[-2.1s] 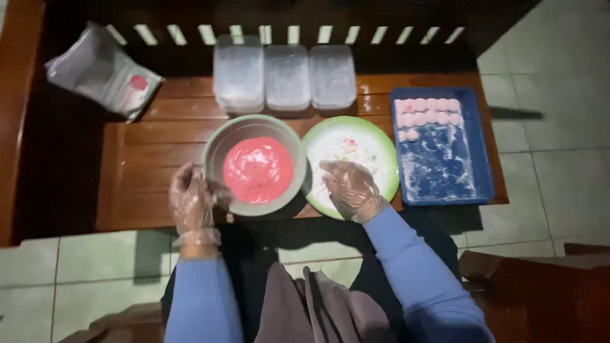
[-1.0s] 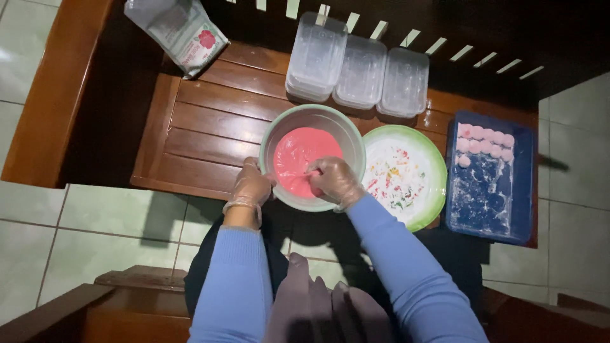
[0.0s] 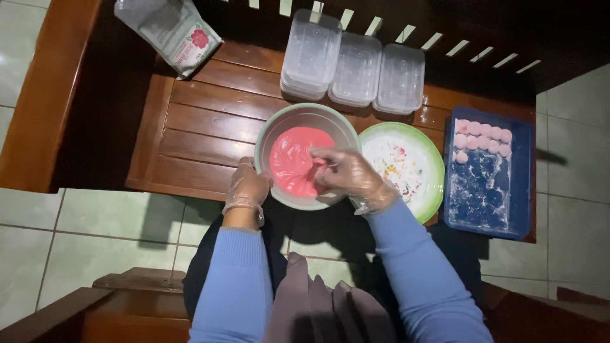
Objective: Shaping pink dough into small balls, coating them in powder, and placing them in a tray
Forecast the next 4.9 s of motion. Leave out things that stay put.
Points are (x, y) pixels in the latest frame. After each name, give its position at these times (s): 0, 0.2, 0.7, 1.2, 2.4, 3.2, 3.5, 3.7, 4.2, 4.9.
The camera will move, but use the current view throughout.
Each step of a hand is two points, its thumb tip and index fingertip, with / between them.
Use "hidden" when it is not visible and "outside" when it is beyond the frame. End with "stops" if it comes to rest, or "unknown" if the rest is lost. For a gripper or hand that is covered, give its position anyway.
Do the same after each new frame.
small piece of pink dough: (318, 167) (312, 175) (327, 171) (325, 168) (345, 178) (390, 171) (391, 160) (407, 157) (400, 158) (402, 153)
left hand: (270, 176)/(255, 166) (269, 175)/(255, 167) (270, 178)/(256, 163) (323, 191)/(318, 167) (317, 172)/(316, 174) (397, 175)/(389, 154) (385, 161)/(377, 156) (406, 152)/(402, 146) (394, 158)/(386, 149) (409, 164)/(400, 150)
right hand: (320, 173)/(311, 157) (310, 189)/(302, 171) (323, 173)/(320, 166) (322, 174)/(326, 158) (324, 188)/(326, 182) (392, 175)/(398, 158) (401, 166)/(407, 147) (406, 165)/(421, 137) (412, 166)/(414, 141) (412, 161)/(413, 146)

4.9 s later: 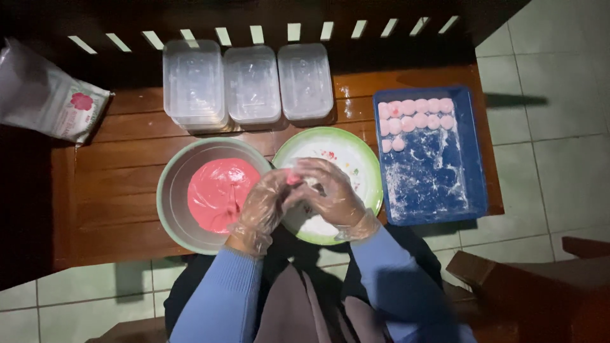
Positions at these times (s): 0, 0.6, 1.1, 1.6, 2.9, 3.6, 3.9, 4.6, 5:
small piece of pink dough: (294, 177) (303, 185) (301, 184) (303, 179) (292, 175) (300, 181) (302, 179) (302, 177) (311, 186)
left hand: (308, 185)/(299, 170) (300, 178)/(299, 172) (302, 188)/(304, 181) (307, 184)/(300, 176) (296, 178)/(293, 172) (302, 185)/(296, 171) (296, 182)/(292, 176) (269, 178)/(273, 179) (305, 188)/(306, 181)
right hand: (300, 186)/(297, 170) (289, 195)/(294, 171) (294, 197)/(296, 175) (306, 175)/(306, 172) (303, 179)/(309, 157) (293, 189)/(297, 168) (305, 176)/(306, 167) (327, 161)/(328, 154) (296, 186)/(302, 180)

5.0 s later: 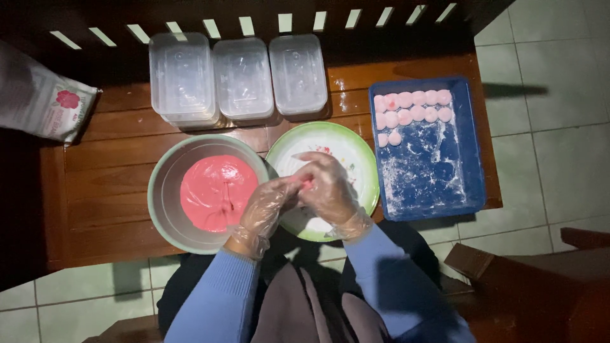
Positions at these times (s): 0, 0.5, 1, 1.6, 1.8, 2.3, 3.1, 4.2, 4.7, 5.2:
small piece of pink dough: (305, 183) (291, 174) (293, 179) (295, 176) (298, 171) (300, 166) (292, 175) (288, 178) (292, 175) (300, 168)
left hand: (298, 185)/(300, 178) (295, 181)/(290, 173) (297, 184)/(295, 166) (289, 179)/(287, 172) (283, 175)/(283, 170) (263, 169)/(272, 175) (301, 183)/(294, 172) (291, 183)/(284, 168) (290, 179)/(285, 168) (275, 172)/(272, 167)
right hand: (289, 183)/(295, 177) (288, 182)/(294, 169) (294, 184)/(293, 170) (306, 173)/(307, 162) (314, 163)/(316, 154) (332, 149)/(341, 148) (282, 182)/(289, 168) (286, 190)/(292, 158) (291, 180)/(297, 168) (318, 159)/(324, 151)

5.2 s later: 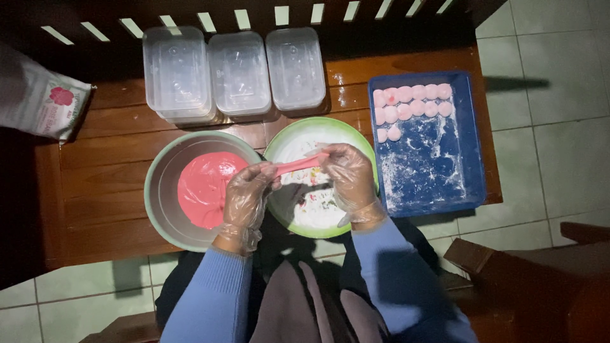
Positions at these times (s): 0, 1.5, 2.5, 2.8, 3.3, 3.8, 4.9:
small piece of pink dough: (298, 165) (296, 167) (287, 164) (287, 167) (292, 171) (287, 173) (298, 164)
left hand: (272, 169)/(270, 164) (290, 179)/(286, 166) (282, 176)/(280, 167) (285, 177)/(281, 168) (289, 181)/(282, 157) (293, 181)/(286, 165) (267, 168)/(263, 164)
right hand: (316, 156)/(323, 148) (297, 171)/(300, 157) (283, 184)/(284, 175) (286, 178)/(292, 157) (288, 183)/(290, 166) (288, 184)/(288, 162) (321, 157)/(327, 147)

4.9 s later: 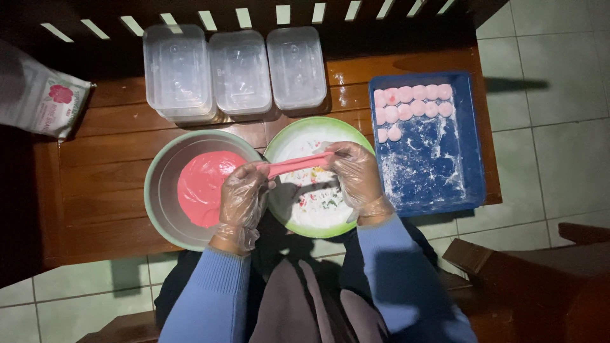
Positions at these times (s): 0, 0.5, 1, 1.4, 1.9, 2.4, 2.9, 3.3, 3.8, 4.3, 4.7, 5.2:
small piece of pink dough: (298, 164) (300, 159) (288, 172) (297, 175) (299, 168) (306, 160) (291, 168) (287, 170) (296, 176) (290, 171) (280, 169) (291, 181)
left hand: (267, 168)/(263, 164) (276, 182)/(266, 170) (287, 178)/(281, 169) (290, 185)/(288, 173) (284, 178)/(280, 171) (275, 176)/(270, 167) (285, 176)/(286, 168) (285, 182)/(280, 170) (293, 183)/(288, 177) (283, 176)/(282, 169) (278, 175)/(274, 166) (282, 175)/(282, 158)
right hand: (321, 157)/(328, 147) (335, 149)/(343, 138) (291, 177)/(289, 170) (301, 160)/(295, 162) (314, 155)/(319, 149) (345, 143)/(349, 136) (284, 187)/(289, 179) (313, 155)/(301, 158) (299, 172)/(302, 158) (292, 175)/(291, 161) (302, 167)/(298, 152) (291, 190)/(291, 168)

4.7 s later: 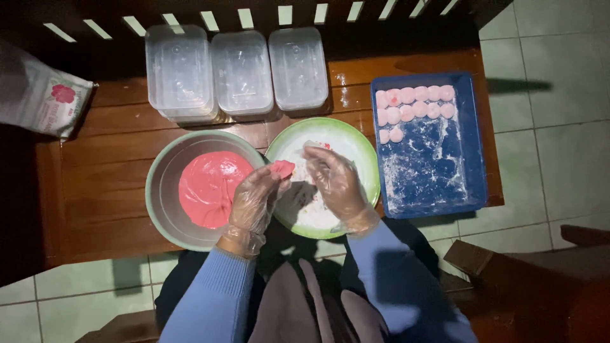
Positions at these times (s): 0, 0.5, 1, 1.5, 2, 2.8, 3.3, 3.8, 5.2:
small piece of pink dough: (282, 170) (293, 182) (295, 178) (291, 171) (287, 179) (293, 186) (302, 185) (304, 182) hidden
left hand: (279, 176)/(276, 166) (284, 176)/(283, 159) (293, 181)/(285, 175) (291, 175)/(283, 165) (282, 179)/(278, 174) (292, 183)/(289, 175) (295, 184)/(296, 175) (292, 185)/(295, 179) (269, 168)/(279, 147)
right hand: (304, 168)/(300, 154) (293, 191)/(293, 169) (289, 182)/(298, 174) (293, 175)/(295, 169) (295, 193)/(296, 154) (292, 204)/(287, 171) (290, 191)/(294, 175) (289, 187)/(292, 178) (276, 231)/(282, 175)

